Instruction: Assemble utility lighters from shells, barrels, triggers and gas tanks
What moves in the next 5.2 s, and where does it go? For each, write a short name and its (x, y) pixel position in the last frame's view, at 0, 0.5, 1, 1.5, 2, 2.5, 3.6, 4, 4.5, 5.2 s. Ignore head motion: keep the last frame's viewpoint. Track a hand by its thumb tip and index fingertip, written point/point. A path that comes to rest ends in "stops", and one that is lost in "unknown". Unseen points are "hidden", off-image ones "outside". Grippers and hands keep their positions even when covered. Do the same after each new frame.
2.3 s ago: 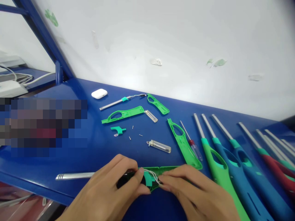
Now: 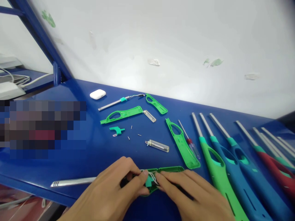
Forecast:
green lighter shell with metal barrel and trigger: (153, 179) (153, 179) (149, 182) (148, 183) (149, 184) (150, 185) (153, 181) (150, 182) stops
small metal valve lever: (114, 135) (114, 135) (114, 135) (114, 135) (114, 135) (114, 135) (114, 135) hidden hidden (128, 130)
left hand: (141, 177)/(144, 186) (133, 195)/(148, 185) (122, 178)/(134, 172) (123, 172)/(134, 175) (125, 168)/(134, 173) (118, 171)/(143, 172) (121, 171)/(139, 164) (111, 136)/(114, 136) (111, 132)/(111, 139) (136, 124)/(135, 122)

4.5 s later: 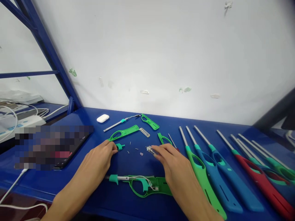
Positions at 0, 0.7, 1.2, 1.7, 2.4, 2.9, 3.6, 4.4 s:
clear gas tank: (154, 152) (148, 156) (151, 155) (149, 155) (150, 154) (148, 156) (150, 159) (148, 157)
small metal valve lever: hidden (128, 143) (139, 149) (140, 151) (141, 153) (140, 156) (140, 159) (136, 154)
left hand: (116, 148)/(115, 154) (132, 139)/(133, 138) (140, 143)/(140, 149) (141, 147)/(141, 153) (142, 149)/(140, 154) (142, 154)/(139, 160) (142, 152)/(140, 169) (133, 152)/(132, 160)
right hand: (162, 155)/(150, 149) (151, 159)/(142, 153) (152, 158)/(145, 155) (153, 157)/(145, 151) (154, 156)/(144, 149) (157, 156)/(144, 152) (160, 161)/(148, 155) (154, 162)/(144, 153)

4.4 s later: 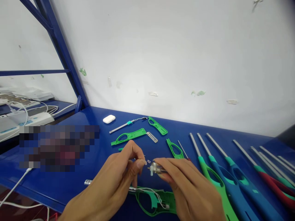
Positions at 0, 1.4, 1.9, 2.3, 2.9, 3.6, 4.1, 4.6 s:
green lighter shell with metal barrel and trigger: (155, 200) (155, 200) (160, 200) (160, 199) (161, 194) (161, 198) stops
clear gas tank: (160, 169) (166, 171) (171, 188) (169, 186) (174, 180) (174, 183) (175, 185) (174, 186)
small metal valve lever: (146, 163) (153, 167) hidden hidden hidden hidden hidden hidden
left hand: (143, 161)/(141, 169) (148, 164)/(151, 179) (148, 183)/(158, 187) (152, 183)/(159, 191) (153, 180)/(160, 186) (154, 181)/(160, 187) (155, 184)/(161, 191) (157, 185)/(162, 191)
right hand: (166, 174)/(156, 164) (169, 170)/(158, 169) (166, 187)/(163, 195) (167, 185)/(163, 193) (172, 179)/(164, 179) (173, 179)/(166, 183) (173, 182)/(166, 187) (171, 183)/(170, 196)

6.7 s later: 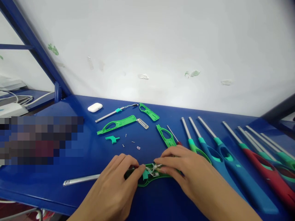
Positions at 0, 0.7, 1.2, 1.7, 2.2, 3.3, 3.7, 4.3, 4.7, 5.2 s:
green lighter shell with metal barrel and trigger: (150, 174) (151, 174) (151, 174) (151, 175) (151, 175) (153, 175) (153, 176) (149, 176) (150, 176) (155, 177)
clear gas tank: (161, 167) (160, 168) (160, 168) (161, 169) (161, 169) (162, 169) (162, 170) (164, 171) (166, 171) (169, 171)
green shell cover half: (166, 137) (166, 137) (166, 137) (166, 137) (166, 137) (166, 137) (166, 137) (166, 137) (166, 137) (172, 145)
left hand: (131, 172)/(147, 167) (127, 174)/(154, 169) (130, 172)/(153, 171) (126, 173)/(152, 170) (126, 174)/(153, 170) (126, 175)/(153, 171) (126, 175)/(153, 172) (136, 171)/(149, 163) (144, 175)/(148, 170) (148, 177)/(150, 174)
right hand: (163, 163)/(154, 166) (161, 161)/(157, 167) (164, 160)/(157, 166) (170, 165)/(156, 166) (161, 156)/(166, 166) (163, 157)/(164, 165) (169, 165)/(157, 167) (158, 172)/(148, 180) (157, 172)/(149, 184) (175, 151)/(172, 147)

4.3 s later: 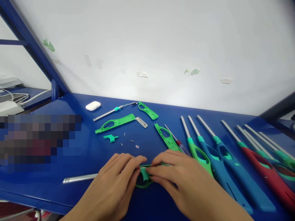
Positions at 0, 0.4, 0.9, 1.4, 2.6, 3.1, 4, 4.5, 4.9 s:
green lighter shell with metal barrel and trigger: (147, 175) (148, 175) (154, 175) (154, 176) (150, 182) (149, 182) (151, 179) (149, 169) (149, 164)
green shell cover half: (168, 139) (168, 139) (171, 143) (171, 145) (158, 178) (156, 177) (158, 177) (156, 180) (152, 176)
left hand: (134, 169)/(147, 161) (142, 174)/(147, 169) (147, 176)/(148, 172) (145, 177)/(149, 173) (124, 173)/(128, 177) (121, 173)/(126, 181) (121, 171)/(132, 168) (124, 171)/(131, 162) (130, 167)/(139, 159)
right hand: (157, 171)/(146, 179) (155, 170)/(148, 183) (174, 150)/(171, 146) (179, 150)/(170, 142) (167, 179)/(157, 172) (167, 178)/(155, 171) (170, 180)/(159, 172) (159, 176)/(154, 169) (160, 169)/(152, 163)

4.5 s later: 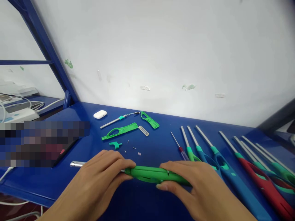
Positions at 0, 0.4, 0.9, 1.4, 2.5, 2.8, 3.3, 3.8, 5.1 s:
green lighter shell with metal barrel and trigger: (151, 173) (151, 168) (148, 166) (146, 160) (150, 168) (151, 171) (151, 167) (149, 163) (144, 167)
green shell cover half: (157, 177) (156, 172) (155, 170) (154, 162) (157, 164) (156, 166) (158, 162) (156, 158) (152, 160)
left hand: (130, 172)/(136, 165) (135, 170)/(142, 164) (129, 161)/(141, 163) (126, 159)/(135, 154) (133, 167)/(142, 160) (140, 172)/(151, 155) (137, 169)/(146, 154) (126, 155)/(140, 150) (126, 165)/(125, 174)
right hand: (160, 181)/(155, 174) (161, 173)/(154, 167) (159, 175)/(154, 164) (171, 166)/(163, 159) (163, 168)/(155, 164) (158, 169)/(149, 166) (163, 171)/(154, 159) (167, 163)/(160, 154) (159, 164)/(148, 153)

